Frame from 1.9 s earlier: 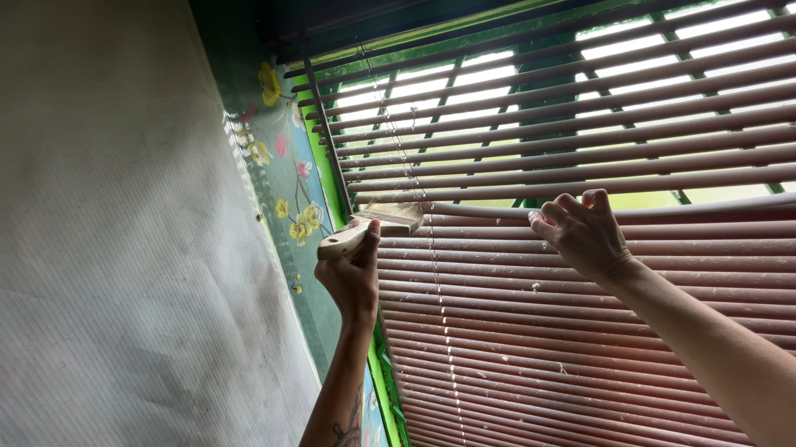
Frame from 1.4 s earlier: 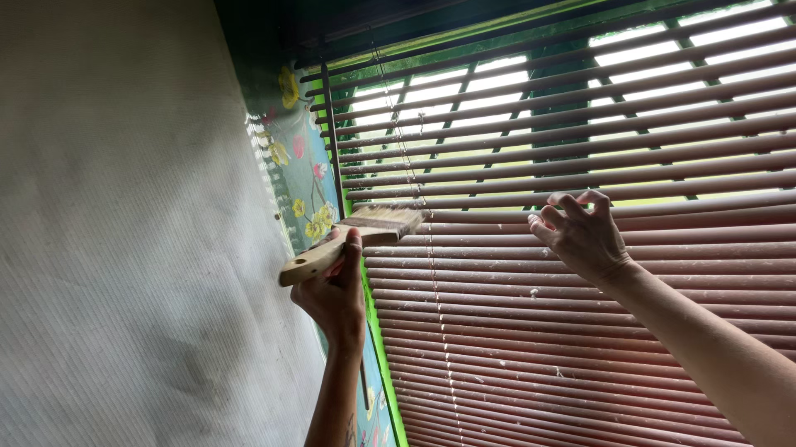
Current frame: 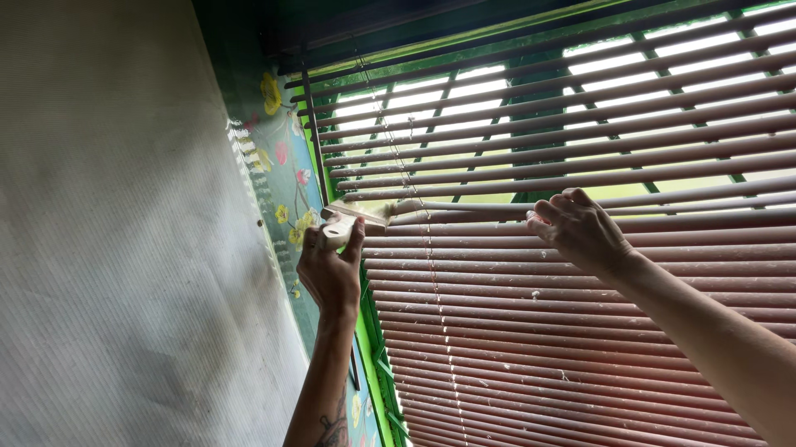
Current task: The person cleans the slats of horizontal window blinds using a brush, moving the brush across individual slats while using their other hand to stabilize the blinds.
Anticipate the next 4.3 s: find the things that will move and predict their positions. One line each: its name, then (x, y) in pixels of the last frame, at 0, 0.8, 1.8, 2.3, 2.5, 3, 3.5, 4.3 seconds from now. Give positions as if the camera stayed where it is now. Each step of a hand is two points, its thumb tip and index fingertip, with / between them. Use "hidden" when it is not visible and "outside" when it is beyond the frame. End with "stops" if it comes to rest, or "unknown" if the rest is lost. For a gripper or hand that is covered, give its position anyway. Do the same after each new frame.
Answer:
wooden paintbrush: (352, 220) (361, 222) (362, 220) (369, 291) (383, 294) (426, 221) (441, 139) (403, 202)
left hand: (360, 221)/(340, 223) (368, 230)/(348, 225) (367, 231)/(352, 221) (376, 296)/(364, 282) (390, 305)/(376, 292) (452, 229)/(432, 218) (398, 239)/(389, 228) (367, 257)/(364, 226)
right hand: (544, 230)/(528, 218) (534, 231)/(516, 221) (532, 231)/(519, 220) (533, 234)/(518, 224) (534, 237)/(516, 224) (438, 260)/(436, 214) (439, 148)/(454, 140) (416, 230)/(393, 208)

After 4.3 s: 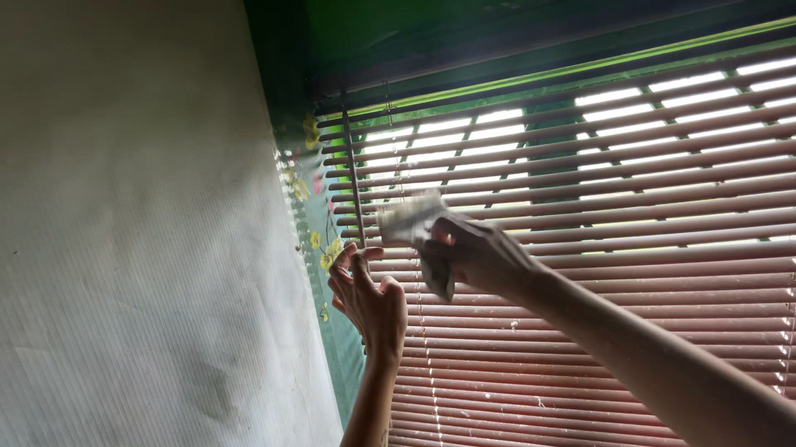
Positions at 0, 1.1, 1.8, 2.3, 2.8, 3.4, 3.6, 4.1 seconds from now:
wooden paintbrush: (423, 236) (458, 326) (554, 328) (577, 326) (474, 311) (640, 314) (683, 311) (553, 319)
maroon horizontal window blinds: (585, 289) (596, 306) (598, 299) (589, 291) (604, 292) (596, 295) (591, 295) (596, 306)
left hand: (384, 290)/(381, 259) (423, 349)/(418, 329) (487, 419)/(473, 391) (478, 435)/(464, 411) (455, 333)/(441, 306) (443, 336)/(438, 295) (453, 331)/(439, 296) (452, 313)/(448, 306)
right hand: (434, 263)/(414, 242) (471, 353)/(461, 333) (551, 337)/(561, 324) (579, 359)/(570, 332) (473, 344)/(467, 321) (648, 342)/(634, 315) (695, 341)/(682, 311) (550, 345)/(544, 321)

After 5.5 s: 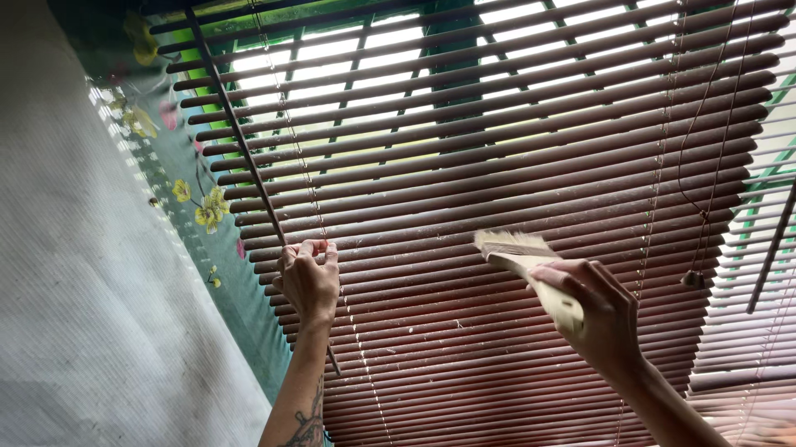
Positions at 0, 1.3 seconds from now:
wooden paintbrush: (532, 268) (371, 270)
right hand: (540, 292)/(536, 272) (369, 297)/(360, 279)

